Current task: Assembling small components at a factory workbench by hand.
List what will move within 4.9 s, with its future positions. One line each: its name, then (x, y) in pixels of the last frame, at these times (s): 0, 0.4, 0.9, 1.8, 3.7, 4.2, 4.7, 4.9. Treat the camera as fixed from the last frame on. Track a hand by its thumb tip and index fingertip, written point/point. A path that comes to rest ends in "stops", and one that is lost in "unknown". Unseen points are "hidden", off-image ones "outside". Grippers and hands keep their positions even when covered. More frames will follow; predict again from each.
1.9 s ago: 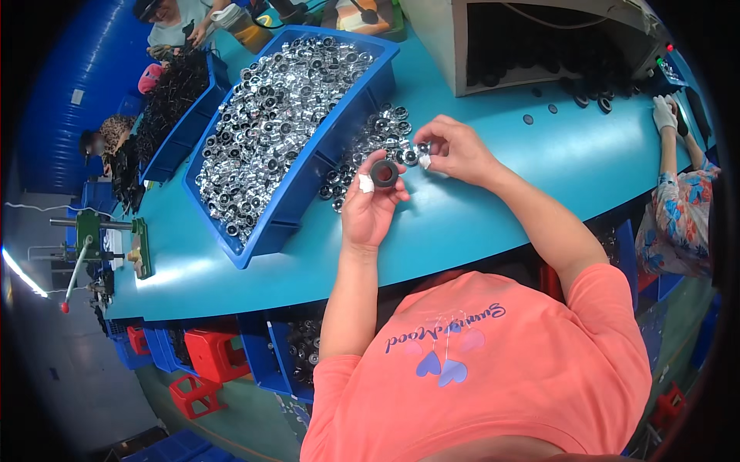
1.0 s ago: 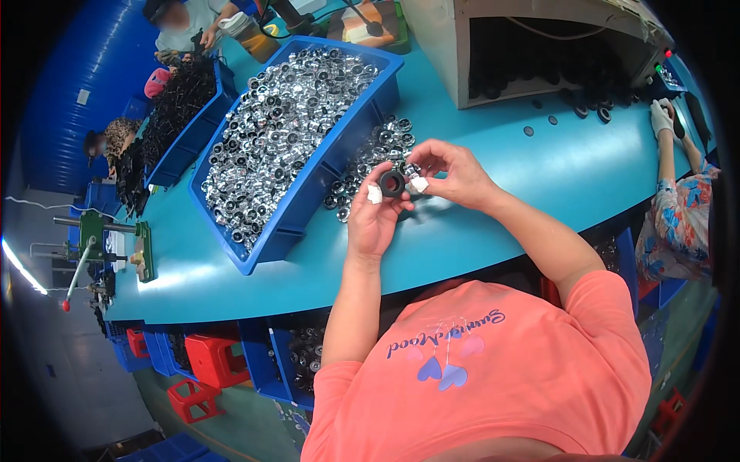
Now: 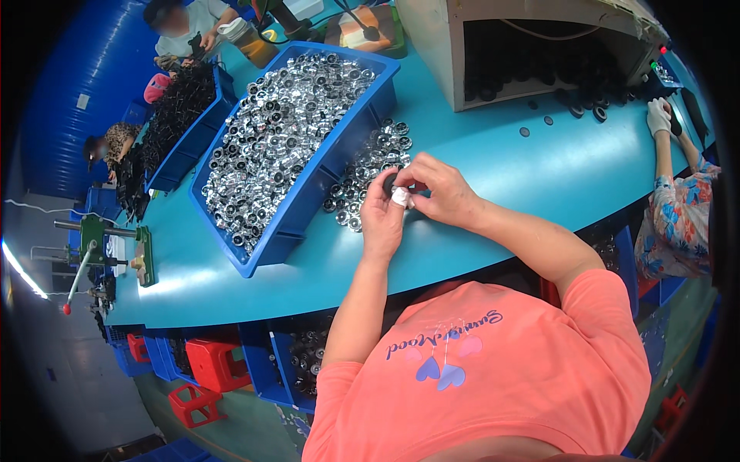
black rubber tire: (391, 185) (386, 191) (389, 191) (401, 186) (394, 191) (394, 196) (301, 328) hidden
chrome wheel hub: (402, 188) hidden hidden hidden (396, 187) (394, 194) (301, 328) hidden
left hand: (403, 189)/(397, 169) (392, 190)/(390, 178) (391, 188)/(389, 173) (413, 199)/(397, 168) (413, 198)/(394, 175) (404, 203)/(391, 179) (317, 338)/(302, 318) (304, 367)/(287, 355)
right hand: (410, 200)/(401, 183) (405, 208)/(386, 184) (404, 204)/(389, 184) (405, 188)/(402, 184) (408, 183)/(399, 182) (407, 187)/(395, 182) (482, 129)/(480, 127) (469, 66)/(465, 61)

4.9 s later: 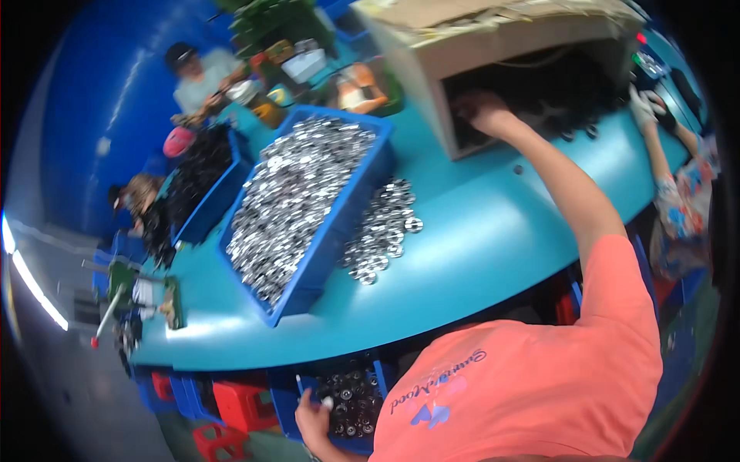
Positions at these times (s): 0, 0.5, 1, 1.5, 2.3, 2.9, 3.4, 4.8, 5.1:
black rubber tire: hidden hidden hidden (476, 115) (412, 227) (381, 229) (369, 232) (380, 235) (379, 232)
left hand: (328, 405)/(312, 395) (451, 260)/(453, 246) (457, 261)/(461, 249) (455, 257)/(458, 244) (429, 245)/(405, 213) (377, 236)/(375, 213) (349, 232)/(375, 212) (358, 232)/(371, 229) (358, 233)/(370, 228)
right hand: (460, 112)/(457, 107) (433, 90)/(430, 77) (455, 96)/(453, 81) (474, 118)/(468, 97) (423, 229)/(425, 226) (423, 216)/(419, 210) (446, 206)/(452, 198) (414, 232)/(408, 215) (401, 234)/(393, 214)

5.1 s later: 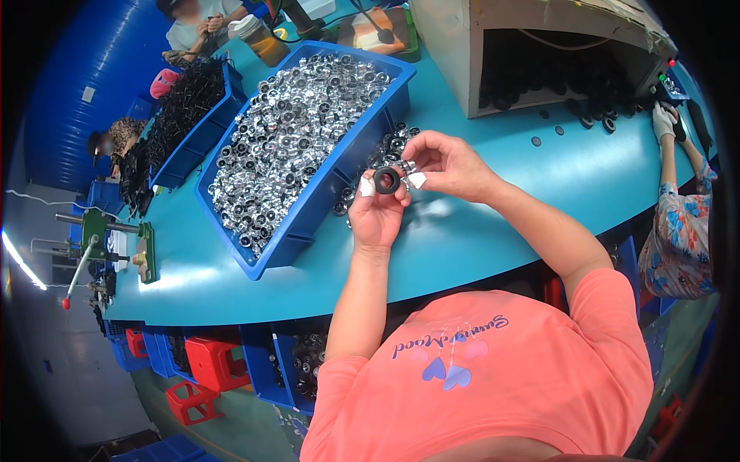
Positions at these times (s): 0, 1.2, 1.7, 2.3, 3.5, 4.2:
black rubber tire: (386, 180) (395, 176) (397, 174) (391, 179) (403, 178) (406, 175)
left hand: (363, 179)/(377, 174) (387, 177)/(395, 162) (403, 179)/(401, 158) (390, 178)/(389, 165) (397, 177)/(399, 162) (403, 177)/(406, 161)
right hand: (414, 184)/(407, 161) (412, 190)/(406, 169) (418, 185)/(408, 168) (411, 195)/(393, 170) (421, 189)/(404, 166) (420, 185)/(410, 166)

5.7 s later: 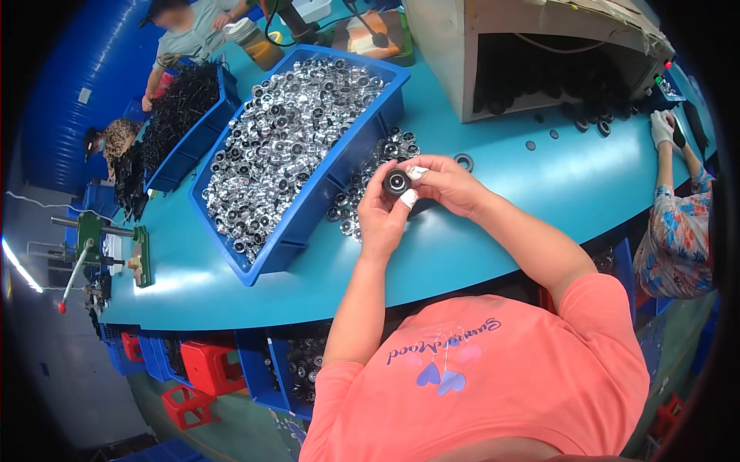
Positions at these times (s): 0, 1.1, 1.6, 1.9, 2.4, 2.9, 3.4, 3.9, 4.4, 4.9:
black rubber tire: (462, 163) (462, 163) (462, 163) (462, 163) (462, 163) (465, 163) (412, 205) (392, 191) stops
chrome wheel hub: hidden hidden hidden hidden hidden (409, 211) (410, 214) (412, 218) (421, 187) (421, 186)
left hand: (414, 192)/(394, 161) (416, 197)/(401, 165) (416, 197)/(398, 163) (417, 195)/(398, 163) (411, 207)/(395, 180) (316, 364)/(302, 345) (396, 196)/(411, 176) (369, 194)/(383, 171) (382, 201)/(381, 171) (390, 205)/(382, 173)
right hand: (408, 172)/(396, 172) (407, 184)/(400, 178) (406, 181)/(403, 183) (412, 168)/(405, 178) (406, 180)/(402, 191) (474, 176)/(468, 151) (425, 216)/(408, 186) (418, 221)/(414, 198) (427, 203)/(418, 184) (427, 201)/(415, 181)

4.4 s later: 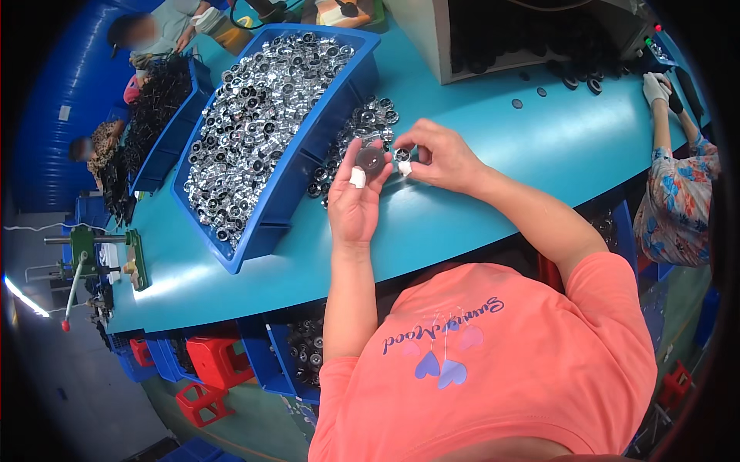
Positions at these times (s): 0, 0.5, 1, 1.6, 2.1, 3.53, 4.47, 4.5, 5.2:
left hand: (361, 171)/(359, 141) (370, 174)/(360, 142) (368, 176)/(359, 143) (395, 180)/(372, 150) (398, 181)/(371, 146) (393, 183)/(373, 149) (389, 179)/(370, 145) (390, 179)/(371, 145) (395, 180)/(380, 148)

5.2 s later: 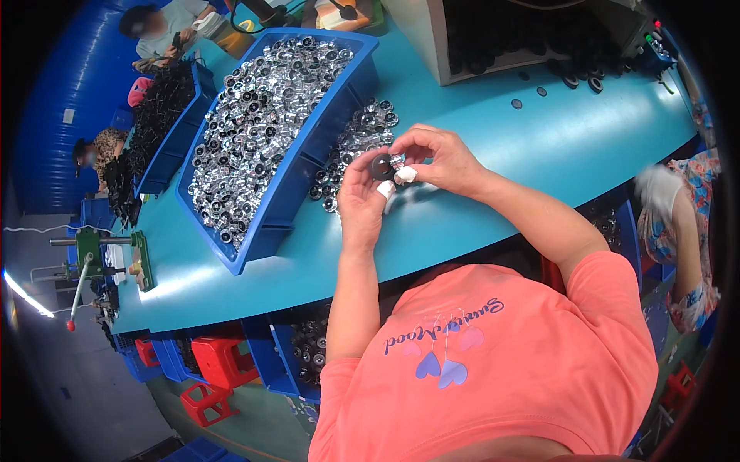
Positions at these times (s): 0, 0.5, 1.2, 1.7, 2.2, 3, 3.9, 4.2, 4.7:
black rubber tire: (382, 166) (385, 169) (383, 166) (380, 165) (383, 167) (378, 172) (398, 181) (415, 186) (428, 192)
chrome wheel hub: (398, 161) (399, 164) (398, 147) (399, 144) (391, 161) hidden hidden hidden hidden
left hand: (394, 183)/(379, 151) (399, 184)/(385, 152) (389, 181)/(375, 146) (383, 180)/(370, 147) (390, 180)/(377, 147) (384, 173)/(376, 153) (400, 175)/(402, 161) (417, 182)/(422, 162) (429, 190)/(438, 176)
right hand: (402, 175)/(394, 155) (404, 174)/(393, 159) (403, 151)/(390, 142) (402, 148)/(390, 139) (404, 166)/(392, 150) (401, 172)/(385, 154) (416, 201)/(405, 177) (461, 159)/(453, 128) (493, 195)/(487, 181)

